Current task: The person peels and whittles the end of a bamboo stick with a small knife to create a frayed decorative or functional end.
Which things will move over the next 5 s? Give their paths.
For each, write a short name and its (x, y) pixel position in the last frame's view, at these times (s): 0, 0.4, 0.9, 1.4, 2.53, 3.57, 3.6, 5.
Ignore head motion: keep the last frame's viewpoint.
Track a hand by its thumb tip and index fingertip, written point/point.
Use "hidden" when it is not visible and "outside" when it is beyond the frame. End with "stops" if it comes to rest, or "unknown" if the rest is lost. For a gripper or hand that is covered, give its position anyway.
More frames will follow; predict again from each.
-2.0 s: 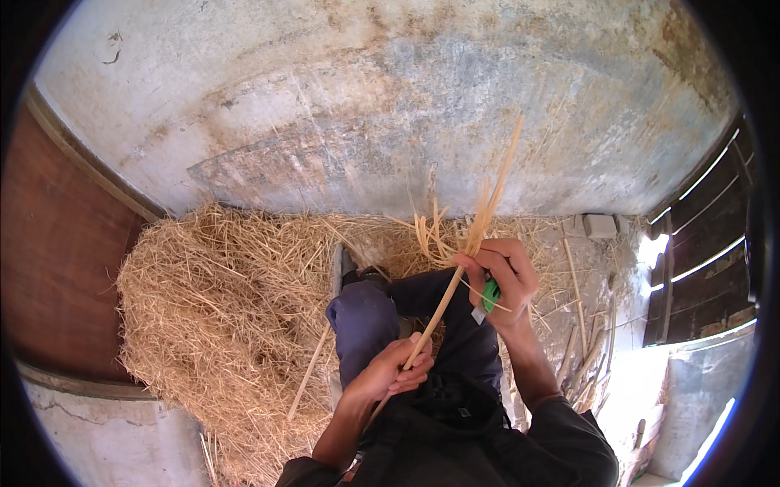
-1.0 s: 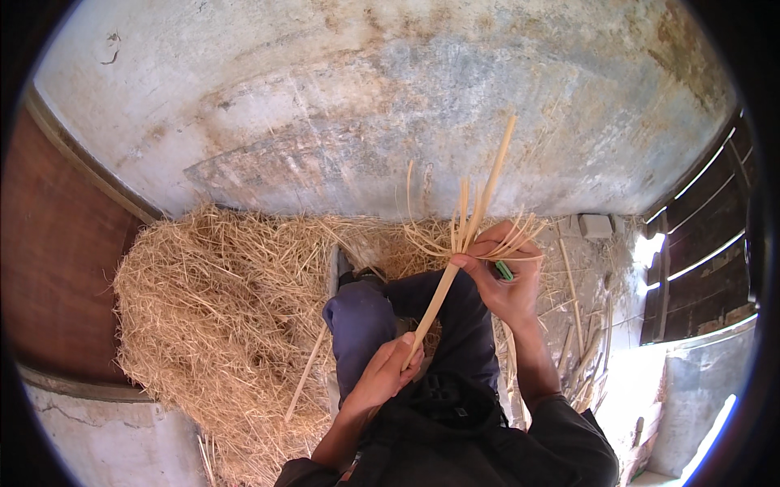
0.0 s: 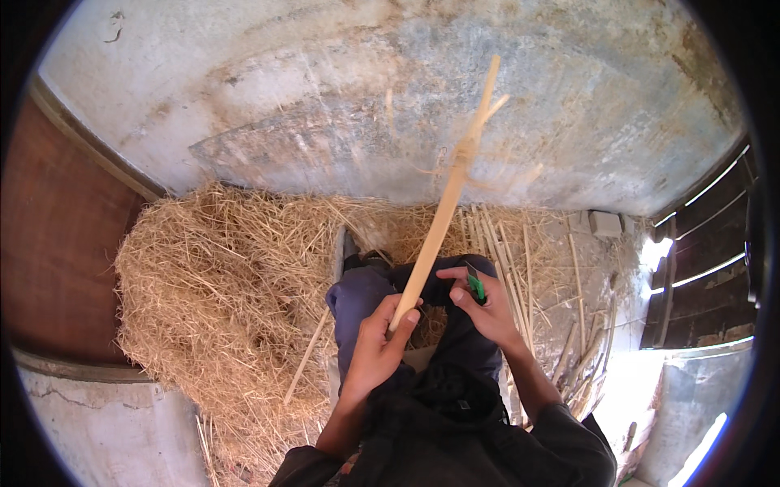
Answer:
bamboo stick with frayed shavings: (447, 205) (482, 209) (506, 200) (473, 175) (489, 178) (504, 177) stops
green utility knife: (477, 285) (502, 243) (515, 249) (472, 286) (487, 273) (455, 307) stops
left hand: (415, 313)/(417, 302) (426, 335)/(437, 329) (426, 325)/(430, 308) (414, 301)/(432, 290) (424, 317)/(421, 286) (434, 318)/(426, 296) (433, 318)/(426, 296) (426, 321)/(422, 306)
right hand: (448, 291)/(444, 275) (471, 235)/(456, 239) (480, 236)/(466, 234) (461, 298)/(468, 271) (465, 287)/(479, 263) (444, 317)/(454, 290) (444, 317)/(454, 291) (449, 307)/(459, 286)

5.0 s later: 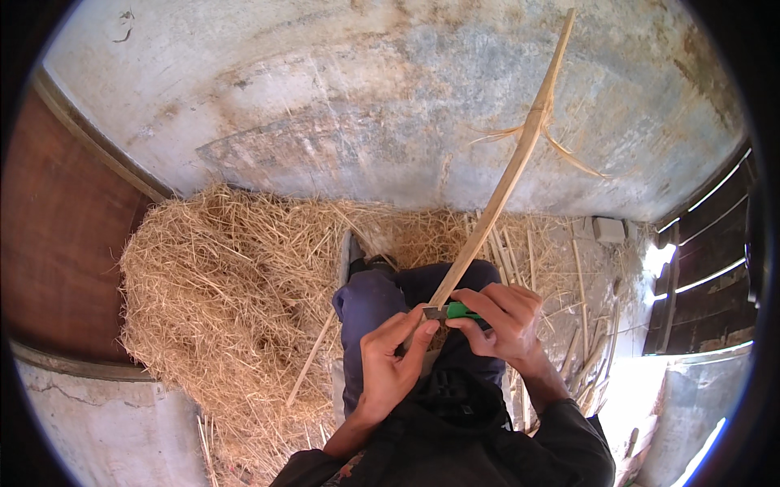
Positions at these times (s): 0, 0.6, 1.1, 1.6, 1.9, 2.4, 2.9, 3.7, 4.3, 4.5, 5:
bamboo stick with frayed shavings: (506, 185) (498, 201) (511, 194) (516, 189) (506, 207) (476, 226) (469, 240) (438, 221) (423, 231) (399, 210) (417, 203)
green utility knife: (458, 312) (506, 272) (474, 298) (468, 305) (509, 262) (506, 243) (521, 211) (504, 287) (527, 232) (552, 230) (514, 264)
left hand: (432, 323)/(428, 308) (421, 331)/(420, 328) (428, 329)/(424, 322) (434, 327)/(429, 308) (428, 333)/(421, 316) (415, 342)/(409, 326) (412, 348)/(406, 334) (387, 327)/(378, 320) (370, 329)/(358, 321) (352, 322)/(342, 317) (385, 315)/(388, 314)
right hand: (455, 310)/(465, 289) (490, 277)/(498, 257) (458, 311)/(468, 284) (452, 318)/(466, 291) (483, 275)/(497, 256) (488, 247)/(499, 234) (507, 214)/(514, 202) (477, 290)/(479, 274) (507, 228)/(504, 213) (538, 225)/(533, 214) (501, 270)/(507, 253)

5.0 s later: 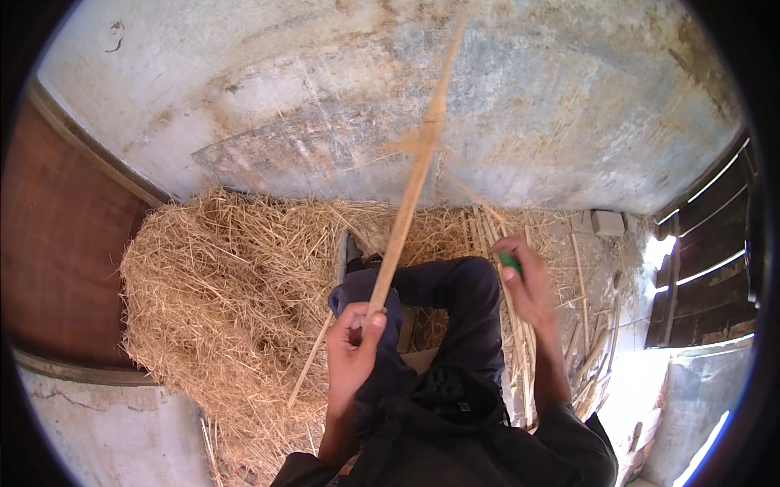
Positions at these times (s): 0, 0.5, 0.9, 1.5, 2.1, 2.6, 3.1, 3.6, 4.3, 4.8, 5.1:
bamboo stick with frayed shavings: (409, 201) (463, 180) (465, 177) (476, 182) (473, 193) (466, 192) (463, 198) (467, 229) (461, 243) (448, 216) (448, 227)
green utility knife: (509, 261) (445, 295) (439, 299) (445, 298) (446, 297) (443, 296) (449, 287) (493, 241) (510, 210) (488, 286) (555, 226)
left hand: (380, 314)/(383, 312) (416, 324)/(422, 314) (414, 318)/(412, 307) (415, 319)/(417, 310) (413, 320)/(419, 313) (410, 322)/(417, 318) (410, 329)/(413, 324) (408, 342)/(408, 340) (410, 351)/(409, 349) (400, 330)/(393, 331) (395, 326)/(386, 327)
right hand: (496, 267)/(502, 249) (433, 312)/(443, 283) (430, 312)/(441, 287) (435, 307)/(447, 286) (437, 306)/(448, 287) (436, 304)/(445, 285) (449, 282)/(459, 265) (483, 248)/(491, 229) (498, 217)/(499, 209) (462, 288)/(460, 278) (511, 226)/(530, 184)

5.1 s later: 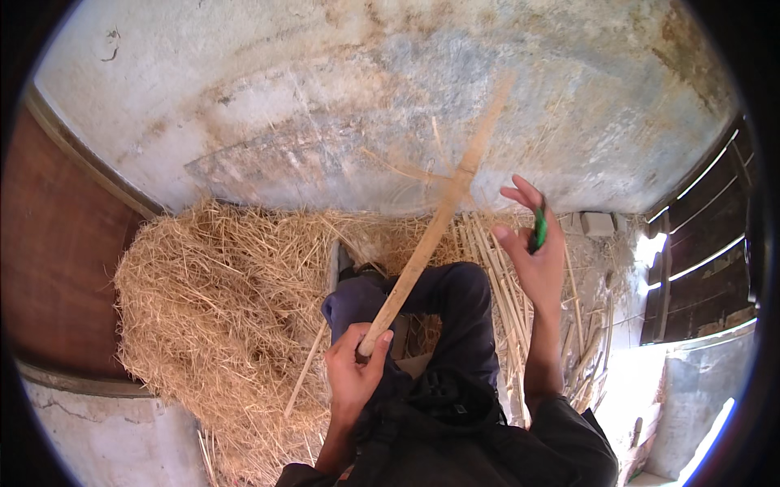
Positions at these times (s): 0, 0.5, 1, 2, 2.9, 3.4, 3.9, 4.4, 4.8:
bamboo stick with frayed shavings: (434, 234) (402, 237) (370, 218) (426, 192) (434, 197) (423, 199) (426, 229) (426, 248) (423, 246)
green utility knife: (539, 228) (522, 230) (572, 223) (424, 303) (434, 280) (428, 278) (448, 235) (463, 209) (467, 210)
left hand: (386, 332)/(377, 333) (362, 331)/(354, 333) (350, 322)/(351, 330) (403, 321)/(409, 326) (402, 320)/(403, 333) (396, 324)/(397, 336) (403, 337)/(401, 346) (401, 346)/(398, 352) (394, 342)/(390, 354)
right hand: (495, 229)/(512, 189) (498, 227)/(496, 223) (547, 214)/(544, 208) (421, 316)/(424, 291) (425, 295)/(433, 274) (421, 289)/(427, 266) (441, 241)/(448, 226) (452, 214)/(455, 200) (452, 212)/(456, 207)

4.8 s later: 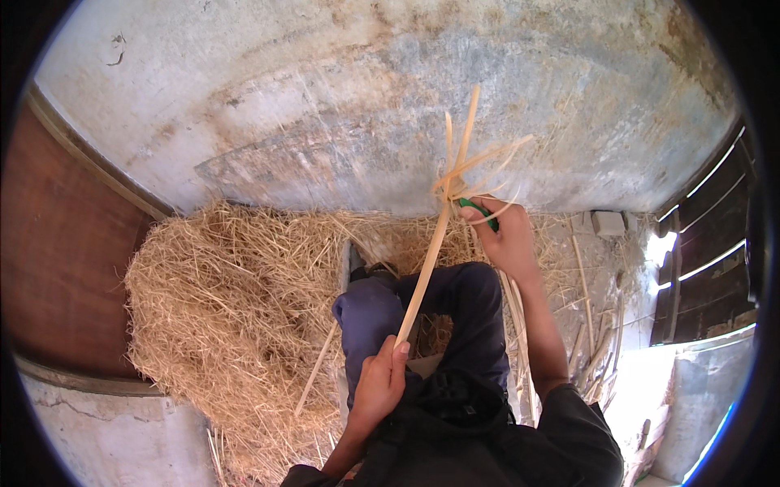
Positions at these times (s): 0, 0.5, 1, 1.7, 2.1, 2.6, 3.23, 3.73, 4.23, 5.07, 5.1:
bamboo stick with frayed shavings: (434, 247) (421, 229) (449, 220) (450, 211) (451, 208) (450, 205) (448, 209) (448, 212) (444, 233) (445, 244) (444, 244)
green utility knife: (478, 211) (489, 249) (472, 284) (450, 297) (437, 310) (438, 303) (439, 299) (439, 299) (460, 260) (482, 217) (482, 217)
left hand: (405, 344)/(401, 355) (393, 336)/(398, 350) (403, 324)/(420, 349) (427, 323)/(427, 319) (419, 316)/(421, 324) (414, 310)/(420, 323) (411, 312)/(415, 326) (413, 315)/(414, 330) (413, 327)/(413, 337) (412, 337)/(411, 343) (410, 337)/(410, 343)
right hand: (463, 212)/(467, 208) (467, 257)/(468, 250) (439, 285)/(437, 271) (439, 310)/(447, 287) (432, 320)/(439, 299) (433, 315)/(440, 294) (433, 309)/(440, 290) (435, 308)/(442, 289) (453, 269)/(461, 252) (474, 219)/(480, 210) (474, 220)/(480, 211)

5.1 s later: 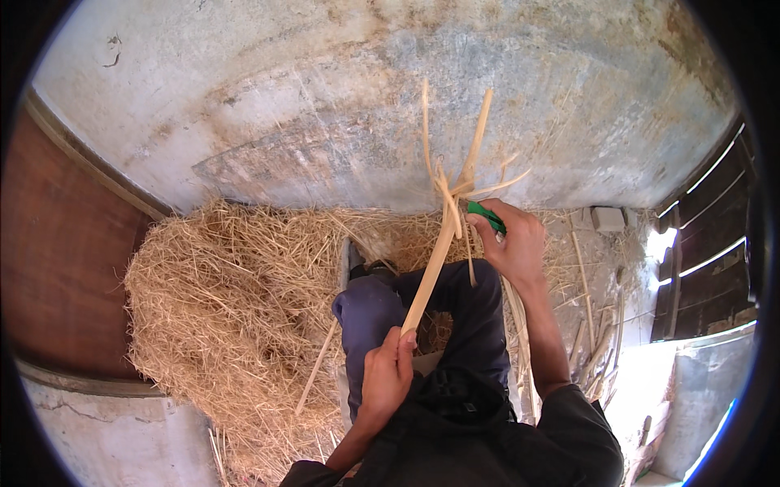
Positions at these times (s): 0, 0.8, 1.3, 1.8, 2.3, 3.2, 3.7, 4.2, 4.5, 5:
bamboo stick with frayed shavings: (444, 241) (402, 235) (415, 240) (422, 246) (405, 219) (448, 200) stops
green utility knife: (481, 213) (545, 231) (523, 251) (582, 245) (579, 259) (447, 305) (437, 315) stops
left hand: (410, 335)/(409, 341) (375, 321)/(383, 320) (386, 323)/(387, 320) (387, 324)/(391, 322) (382, 315)/(398, 322) (428, 321)/(428, 320) (425, 319)/(424, 323) (424, 317)/(423, 323) (423, 316)/(424, 326) (421, 316)/(423, 334)
right hand: (473, 216)/(480, 207) (527, 225)/(515, 226) (475, 255)/(477, 235) (540, 229)/(549, 222) (560, 254)/(553, 241) (439, 321)/(445, 295) (432, 326)/(438, 301) (432, 325)/(440, 303) stops

